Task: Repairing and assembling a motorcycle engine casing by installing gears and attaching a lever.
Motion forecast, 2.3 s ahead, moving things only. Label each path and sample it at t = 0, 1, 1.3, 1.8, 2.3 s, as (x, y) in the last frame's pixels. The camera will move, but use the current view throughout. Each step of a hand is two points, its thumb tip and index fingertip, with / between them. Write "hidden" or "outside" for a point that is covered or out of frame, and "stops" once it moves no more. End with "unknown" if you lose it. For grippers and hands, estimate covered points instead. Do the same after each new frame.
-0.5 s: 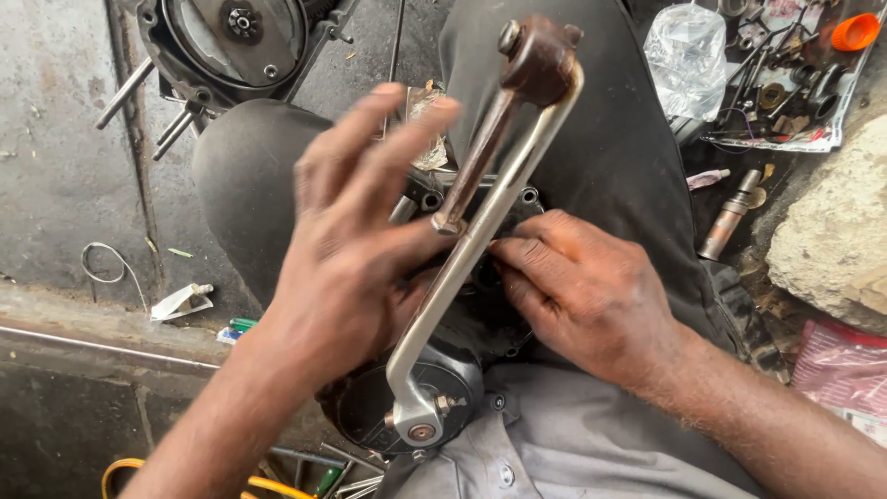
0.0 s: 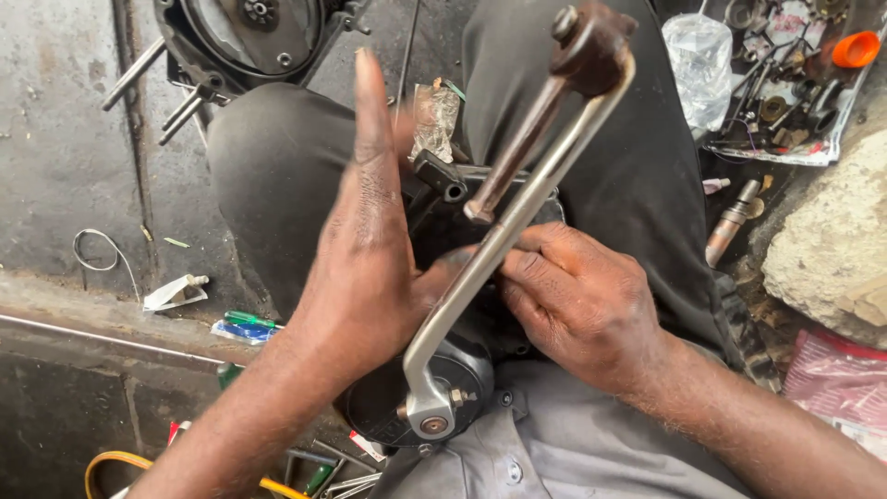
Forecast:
black engine casing with chrome kick-start lever: (455, 305) (450, 309) (453, 308) (452, 307) (424, 297)
left hand: (457, 224)/(363, 67) (439, 270)/(410, 133) (447, 262)/(388, 122) (468, 269)/(391, 127) (423, 253)/(386, 142)
right hand: (505, 278)/(493, 252) (515, 264)/(506, 265) (496, 261)/(494, 249) (498, 229)/(505, 232) (484, 249)/(487, 248)

